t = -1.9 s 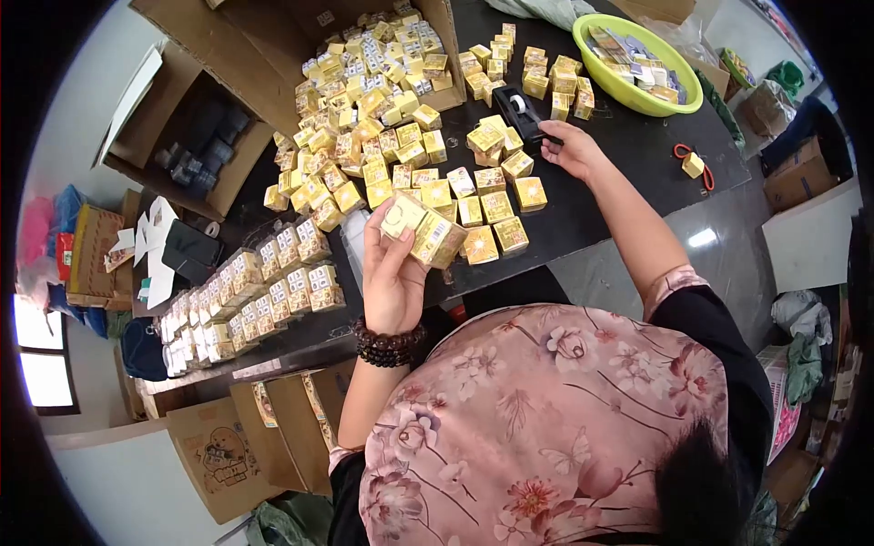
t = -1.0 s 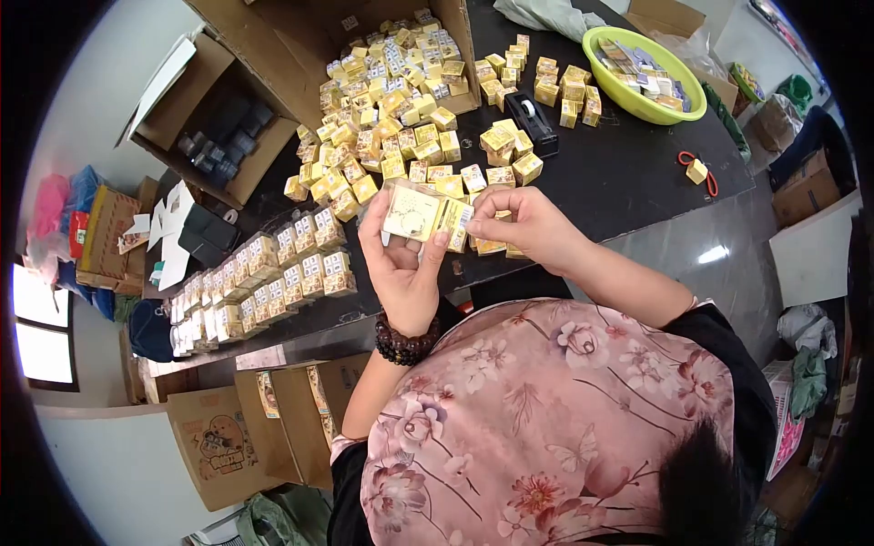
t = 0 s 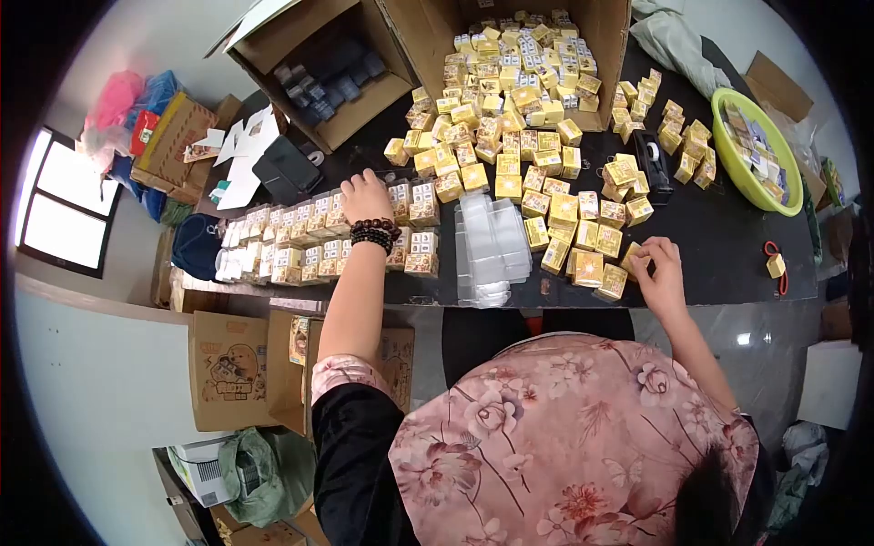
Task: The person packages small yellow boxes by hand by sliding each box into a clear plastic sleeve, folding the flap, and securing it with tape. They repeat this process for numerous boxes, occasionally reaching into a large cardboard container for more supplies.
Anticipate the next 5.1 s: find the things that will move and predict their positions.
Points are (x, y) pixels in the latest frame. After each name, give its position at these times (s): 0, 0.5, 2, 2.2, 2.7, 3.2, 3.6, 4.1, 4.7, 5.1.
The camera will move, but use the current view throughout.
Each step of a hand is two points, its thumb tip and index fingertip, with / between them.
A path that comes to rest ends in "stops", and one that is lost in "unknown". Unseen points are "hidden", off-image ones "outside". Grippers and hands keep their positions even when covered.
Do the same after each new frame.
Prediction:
clear sleeve packed with yellow boxes: (432, 219) (373, 201) stops
clear plastic sleeve: (486, 246) (488, 231) (542, 301) (548, 305) (548, 310) (556, 234) (569, 237) (566, 243) (569, 255) (570, 258)
small yellow box: (634, 258) (633, 257) (666, 272) (666, 272) (662, 259) (645, 303) (668, 258) (656, 244) (654, 257) (650, 251)
left hand: (380, 189)/(367, 175) (532, 252)/(512, 225) (564, 332)/(561, 324) (569, 341)/(572, 336) (564, 339)/(578, 320) (599, 311)/(571, 217) (569, 281)/(569, 234) (569, 284)/(572, 237) (565, 292)/(576, 251) (572, 295)/(585, 253)
right hand: (636, 260)/(642, 257) (632, 266)/(640, 250) (573, 332)/(550, 309) (577, 347)/(558, 321) (648, 275)/(654, 233) (637, 318)/(618, 253) (647, 265)/(649, 219) (642, 262)/(661, 216) (641, 274)/(650, 221) (640, 274)/(643, 222)

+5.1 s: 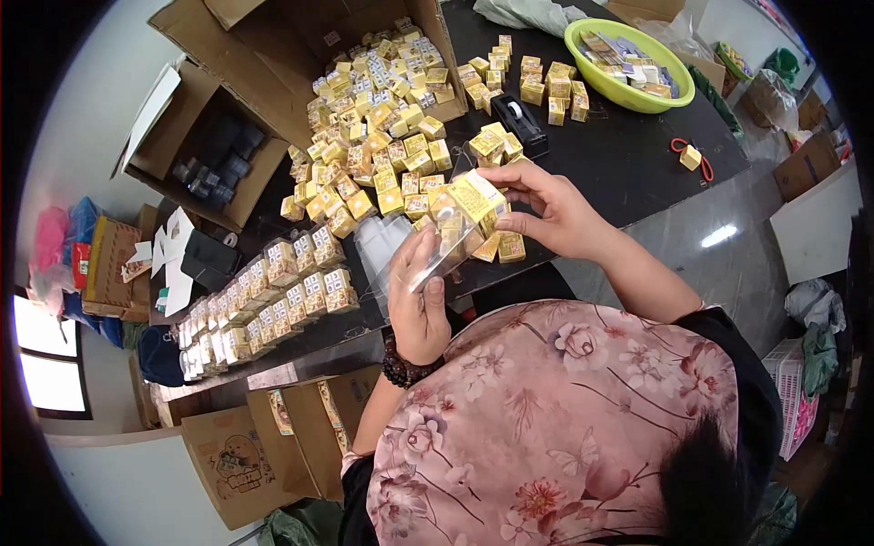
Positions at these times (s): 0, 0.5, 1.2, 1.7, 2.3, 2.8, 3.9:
clear plastic sleeve: (445, 240) (448, 235) (466, 276) (462, 271) (443, 265) (445, 257) (432, 242)
small yellow box: (477, 199) (447, 220) (460, 258) (461, 251) (432, 239) (433, 235) (426, 235)
left hand: (433, 272)/(430, 230) (438, 270)/(450, 246) (458, 275)/(453, 245) (457, 267)/(431, 241) (414, 250)/(409, 235) (424, 253)/(413, 241) (438, 260)/(440, 245)
right hand: (500, 225)/(480, 177) (476, 239)/(460, 205) (472, 258)/(462, 245) (463, 247)/(460, 239) (506, 198)/(499, 184) (533, 130)/(537, 134) (457, 229)/(460, 240)

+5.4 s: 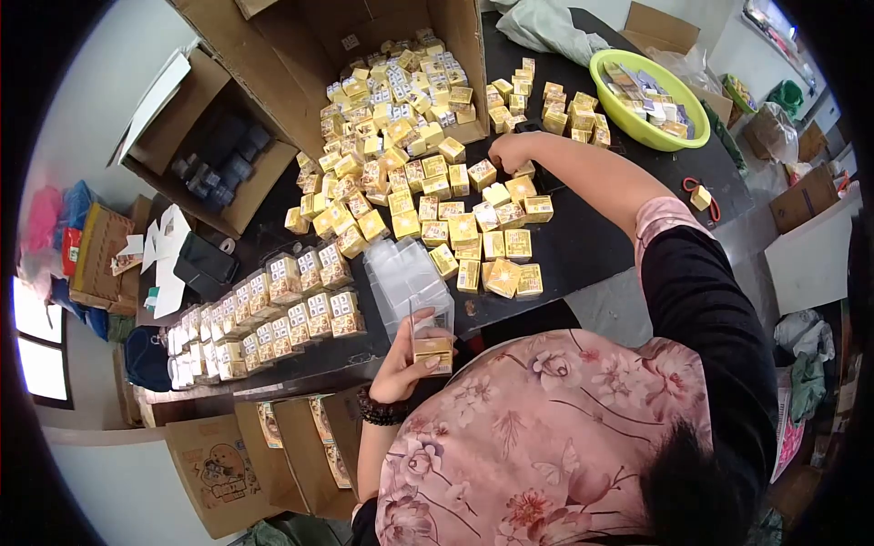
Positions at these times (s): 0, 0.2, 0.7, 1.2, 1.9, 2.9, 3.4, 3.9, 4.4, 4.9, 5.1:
clear plastic sleeve: (433, 340) (442, 337) (442, 320) (470, 302) (490, 318) (503, 338) (503, 340) (490, 329) (490, 329) (463, 300) (459, 308)
small yellow box: (433, 354) (442, 352) (449, 334) (467, 315) (483, 334) (510, 359) (507, 361) (497, 349) (497, 349) (490, 341) (487, 338)
small yellow box: (520, 168) (521, 172) (505, 161) (488, 276) (491, 307) (498, 324) (502, 327) (486, 318) (487, 318) (462, 297) (458, 304)
left hand: (440, 363)/(433, 310) (449, 360)/(440, 310) (448, 334)/(433, 288) (494, 320)/(460, 260) (496, 342)/(478, 274) (507, 349)/(497, 281) (506, 349)/(503, 291) (475, 303)/(488, 281) (473, 304)/(488, 284) (468, 304)/(439, 260) (464, 310)/(428, 266)
right hand: (517, 173)/(506, 168) (515, 174)/(500, 164) (518, 159)/(496, 135) (501, 298)/(488, 230) (504, 318)/(502, 303) (502, 311)/(505, 300) (505, 316)/(491, 307) (564, 164)/(570, 159) (565, 172)/(565, 173) (514, 294)/(517, 299) (484, 304)/(493, 315)

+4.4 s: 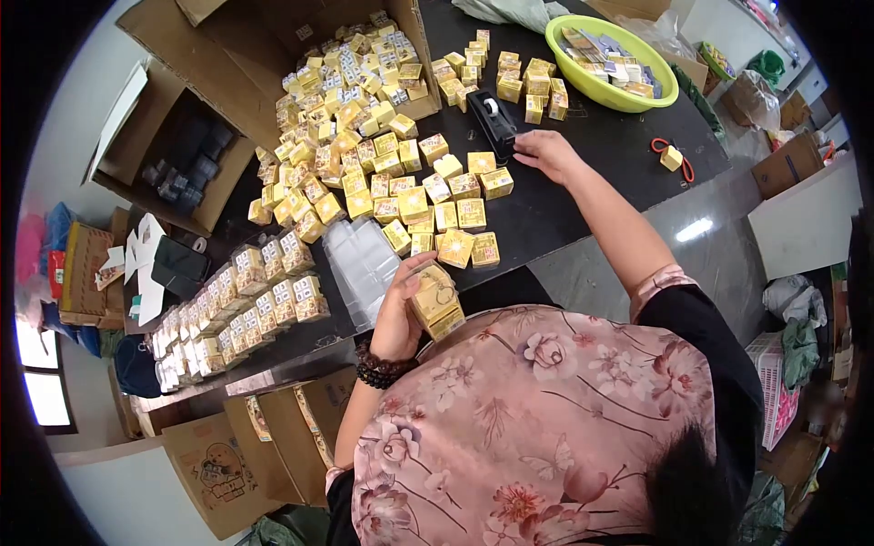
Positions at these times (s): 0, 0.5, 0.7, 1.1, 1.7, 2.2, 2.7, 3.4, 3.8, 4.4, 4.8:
clear plastic sleeve: (437, 300) (400, 272) (396, 280) (406, 285) (395, 274) (259, 249) (265, 254) stops
small yellow box: (445, 321) (435, 313) (431, 309) (423, 302) (410, 290) hidden hidden hidden hidden hidden hidden
small yellow box: (433, 289) (398, 269) (395, 276) (394, 275) (385, 261) (259, 242) stops
clear plastic sleeve: hidden hidden hidden hidden hidden (347, 277) (341, 284) (415, 307) (437, 294) (413, 246) (398, 251)
small yellow box: (497, 183) (497, 183) (497, 183) (497, 183) (497, 183) (497, 183) (497, 183) (497, 183) (497, 183) (452, 268) (442, 265)
left hand: (413, 275)/(433, 255) (404, 275)/(372, 233) (400, 281)/(360, 240) (357, 268)/(389, 242) (345, 258)/(388, 241) (268, 247)/(256, 247) (347, 264)/(327, 263) (426, 326)/(420, 319) (433, 326)/(435, 323) (455, 293)/(383, 224) (448, 304)/(369, 237)
right hand: (517, 138)/(518, 138) (446, 260)/(452, 266) (419, 274)/(432, 285) (410, 283)/(438, 277) (435, 307)/(439, 298) (438, 278)/(436, 271) (435, 272)/(432, 259) (440, 330)/(421, 315) (456, 299)/(428, 274) (463, 281)/(427, 247) (447, 271)/(425, 231)

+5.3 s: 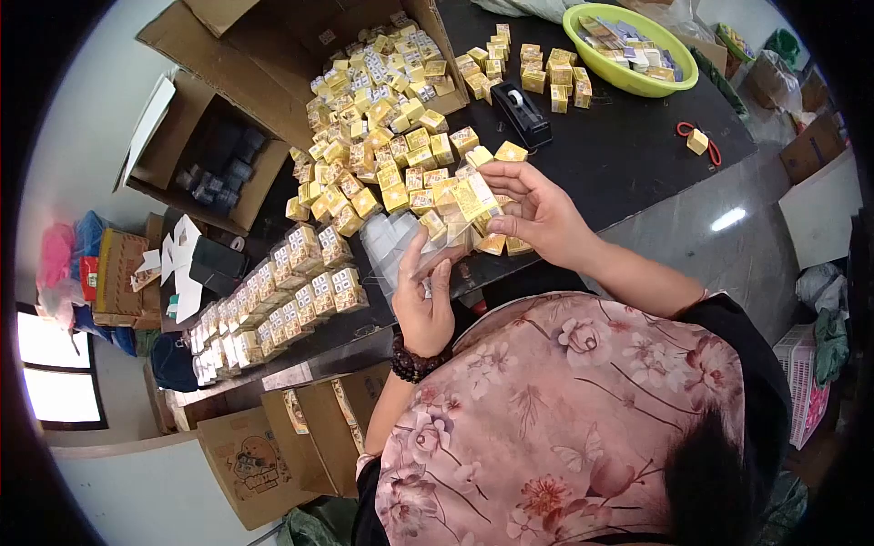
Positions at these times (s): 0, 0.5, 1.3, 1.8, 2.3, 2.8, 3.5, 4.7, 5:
clear plastic sleeve: (447, 232) (465, 224) (464, 265) (469, 264) (477, 253) (473, 254) (428, 253) (428, 307) (422, 279)
small yellow box: (475, 199) (467, 202) (460, 249) (468, 253) (462, 245) (461, 243) (435, 240) (434, 325) (439, 283)
small yellow box: (479, 157) (479, 157) (479, 157) (479, 157) (479, 157) (479, 157) (479, 157) (492, 152) (487, 200)
left hand: (444, 262)/(422, 227) (471, 274)/(472, 239) (468, 263)/(428, 234) (470, 265)/(443, 228) (457, 257)/(450, 239) (456, 249)/(448, 231) (441, 266)/(445, 252) (435, 343)/(426, 294) (447, 282)/(422, 234)
right hand: (490, 218)/(478, 178) (489, 213)/(482, 180) (468, 236)/(460, 232) (475, 239)/(475, 240) (539, 117)/(543, 118) (547, 142)/(545, 142) (453, 238)/(468, 255) (498, 156)/(478, 138) (504, 199)/(460, 167)

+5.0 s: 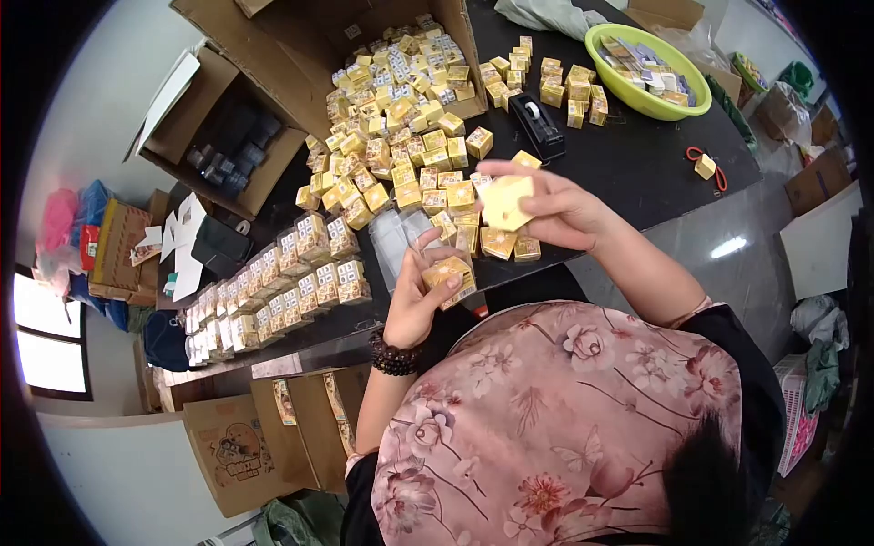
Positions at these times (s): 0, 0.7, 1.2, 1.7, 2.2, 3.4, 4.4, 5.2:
clear plastic sleeve: (442, 269) (447, 267) (465, 257) (483, 276) (488, 270) (478, 265) (448, 256) (439, 263)
small yellow box: (449, 280) (443, 282) (458, 273) (491, 295) (494, 288) (484, 287) hidden hidden
small yellow box: (507, 202) (450, 256) (469, 246) (477, 263) (484, 255) (474, 254) (449, 253) (440, 259)
left hand: (458, 279)/(437, 230) (473, 278)/(440, 237) (480, 276)/(429, 227) (485, 284)/(462, 242) (491, 273)/(456, 236) (477, 264)/(463, 236) (450, 278)/(461, 255) (447, 287)/(454, 262)
right hand: (524, 201)/(482, 168) (495, 273)/(467, 259) (486, 246)/(480, 238) (488, 250)/(472, 229) (485, 248)/(481, 235) (549, 131)/(551, 133) (472, 245)/(470, 257) (461, 254)/(470, 266)

